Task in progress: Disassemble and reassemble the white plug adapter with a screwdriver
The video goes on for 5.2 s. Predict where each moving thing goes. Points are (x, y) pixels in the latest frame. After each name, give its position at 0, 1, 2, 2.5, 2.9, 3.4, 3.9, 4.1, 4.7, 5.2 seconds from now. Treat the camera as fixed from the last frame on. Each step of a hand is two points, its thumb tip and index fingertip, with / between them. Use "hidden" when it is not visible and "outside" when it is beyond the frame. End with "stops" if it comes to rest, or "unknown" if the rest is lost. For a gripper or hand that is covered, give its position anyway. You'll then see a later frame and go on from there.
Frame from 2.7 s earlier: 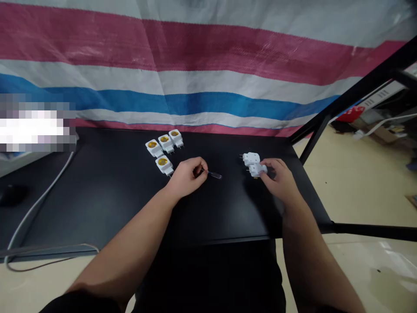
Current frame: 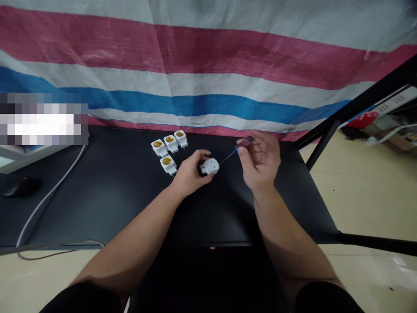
white plug adapter body: (209, 169) (213, 180) (212, 179) (213, 180) (213, 180) (213, 179) (214, 181) (214, 180) (209, 176) (209, 175)
white adapter cover: (210, 165) (214, 178) (213, 178) (214, 178) (214, 178) (214, 178) (215, 179) (215, 178) (209, 174) (209, 173)
small screwdriver: (235, 150) (225, 159) (225, 160) (225, 160) (224, 161) (226, 162) (228, 161) (229, 160) (221, 166) (225, 182)
left hand: (210, 174)/(210, 155) (212, 186)/(220, 175) (215, 187)/(220, 174) (215, 188)/(220, 175) (215, 188)/(220, 174) (215, 189)/(220, 174) (216, 189)/(221, 175) (216, 189)/(221, 175) (208, 182)/(216, 170) (210, 183)/(211, 168)
right hand: (240, 149)/(251, 131) (226, 156)/(228, 143) (225, 160)/(230, 147) (225, 159)/(231, 147) (223, 159)/(229, 150) (222, 160)/(231, 154) (232, 153)/(229, 145) (239, 144)/(236, 147) (219, 166)/(219, 165) (212, 184)/(211, 170)

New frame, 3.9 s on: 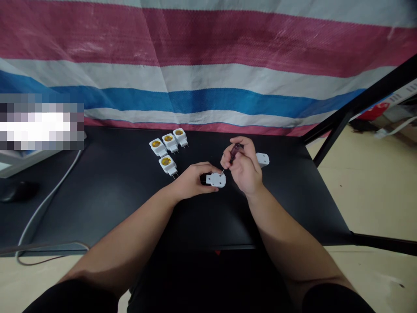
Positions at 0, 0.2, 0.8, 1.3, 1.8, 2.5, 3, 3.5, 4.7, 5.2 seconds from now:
white plug adapter body: (216, 181) (216, 180) (210, 176) (210, 175) (211, 176) (213, 178) (212, 178) (210, 177) stops
white adapter cover: (217, 179) (217, 178) (211, 174) (211, 173) (212, 174) (213, 177) (212, 177) (211, 175) stops
small screwdriver: (230, 160) (232, 159) (224, 165) (228, 182) (229, 189) (230, 194) (230, 194) (230, 192) (224, 159) (225, 162)
left hand: (218, 190)/(223, 174) (218, 189)/(223, 175) (210, 183)/(217, 169) (212, 183)/(212, 167) (213, 184)/(215, 167) (214, 187)/(217, 165) (212, 186)/(218, 168) (212, 184)/(216, 168) (214, 185)/(218, 168) (215, 184)/(219, 170)
right hand: (235, 151)/(231, 143) (243, 142)/(239, 145) (221, 165)/(221, 164) (214, 184)/(213, 169) (215, 183)/(211, 174) (217, 186)/(214, 179) (217, 185)/(212, 177) (215, 183)/(211, 175) (228, 153)/(233, 140) (224, 160)/(228, 147)

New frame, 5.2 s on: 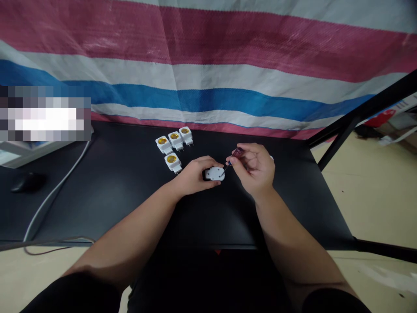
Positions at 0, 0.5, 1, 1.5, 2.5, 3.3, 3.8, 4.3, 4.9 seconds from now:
white plug adapter body: (215, 175) (215, 176) (215, 175) (214, 176) (215, 176) (220, 179) (220, 176) (225, 184) (220, 180)
white adapter cover: (216, 173) (216, 174) (215, 174) (214, 174) (216, 173) (217, 170) (207, 155) (209, 164) hidden
small screwdriver: (231, 162) (231, 164) (231, 166) (229, 164) (233, 167) (250, 161) (233, 174) (236, 178) (233, 160)
left hand: (219, 184)/(224, 170) (221, 183)/(224, 171) (220, 183)/(224, 170) (221, 183)/(221, 174) (221, 182)/(223, 172) (221, 179)/(223, 165) (209, 161)/(211, 148) (207, 169)/(213, 158) (223, 182)/(222, 170)
right hand: (231, 160)/(235, 147) (227, 167)/(232, 154) (231, 167)/(231, 157) (226, 169)/(227, 161) (242, 157)/(238, 161) (276, 137)/(261, 149) (223, 187)/(223, 176) (230, 190)/(227, 181) (235, 164)/(226, 155)

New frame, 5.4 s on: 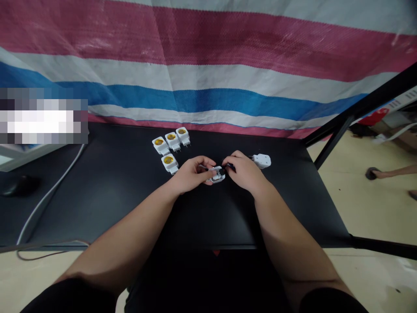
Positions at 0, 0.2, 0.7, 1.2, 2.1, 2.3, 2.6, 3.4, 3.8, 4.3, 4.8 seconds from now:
white plug adapter body: (216, 175) (215, 168) (214, 165) (209, 153) (213, 151) (212, 151) (211, 150) (211, 151) (212, 151) (214, 151) (213, 154)
small red switch piece: (222, 172) (221, 163) (220, 159) (209, 146) (213, 144) (211, 144) (210, 142) (211, 145) (212, 143) (215, 145) (213, 146)
left hand: (219, 174)/(216, 167) (218, 171)/(214, 161) (215, 174)/(212, 158) (211, 165)/(205, 140) (212, 167)/(209, 139) (213, 166)/(208, 140) (213, 165)/(206, 142) (213, 164)/(206, 143) (212, 167)/(208, 142) stops
right hand: (228, 167)/(222, 166) (228, 155)/(222, 157) (221, 166)/(217, 158) (217, 162)/(219, 157) (214, 163)/(220, 162) (213, 164)/(219, 162) (213, 162)/(219, 155) (210, 164)/(219, 156) stops

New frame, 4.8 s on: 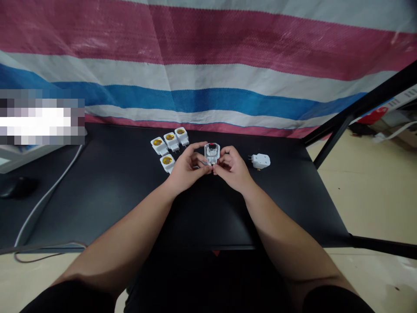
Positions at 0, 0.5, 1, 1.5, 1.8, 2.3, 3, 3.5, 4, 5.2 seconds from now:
small red switch piece: (212, 146) (215, 148) (216, 151) (215, 148) (207, 143) (208, 143) (211, 149) (215, 148) (218, 155) (219, 158)
left hand: (212, 168)/(208, 143) (213, 169)/(210, 144) (215, 172)/(211, 149) (214, 170)/(209, 147) (210, 165)/(203, 142) (211, 166)/(203, 141) (213, 174)/(206, 148) (211, 170)/(211, 144) (209, 171)/(212, 149) (214, 169)/(212, 154)
right hand: (210, 167)/(220, 157) (208, 165)/(220, 158) (209, 162)/(220, 158) (210, 160)/(221, 160) (210, 165)/(215, 159) (211, 163)/(215, 160) (211, 170)/(213, 166) (210, 170)/(210, 167) (216, 162)/(220, 151) (219, 162)/(218, 157)

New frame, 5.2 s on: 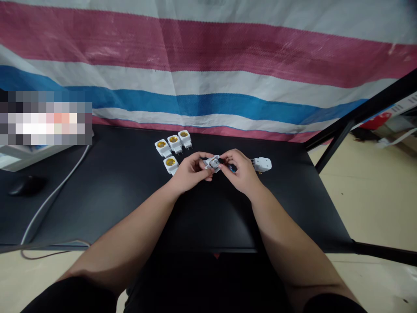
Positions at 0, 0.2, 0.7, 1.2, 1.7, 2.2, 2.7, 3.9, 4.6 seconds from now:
white plug adapter body: (212, 163) (213, 163) (212, 163) (212, 162) (212, 160) (212, 160) (214, 160) (216, 170) (203, 151)
small red switch piece: (221, 161) (221, 161) (221, 161) (222, 163) hidden hidden hidden (223, 182) hidden
left hand: (216, 172)/(214, 157) (215, 171)/(213, 158) (215, 169)/(212, 157) (214, 169)/(212, 154) (215, 170)/(213, 157) (214, 169)/(212, 158) (213, 165)/(212, 156) (216, 170)/(213, 164) (205, 154)/(198, 147)
right hand: (221, 165)/(220, 160) (221, 165)/(220, 161) (220, 165)/(219, 160) (221, 165)/(222, 162) (218, 165)/(227, 166) (218, 164)/(224, 159) (218, 170)/(217, 157) (221, 165)/(219, 165) (215, 170)/(213, 169)

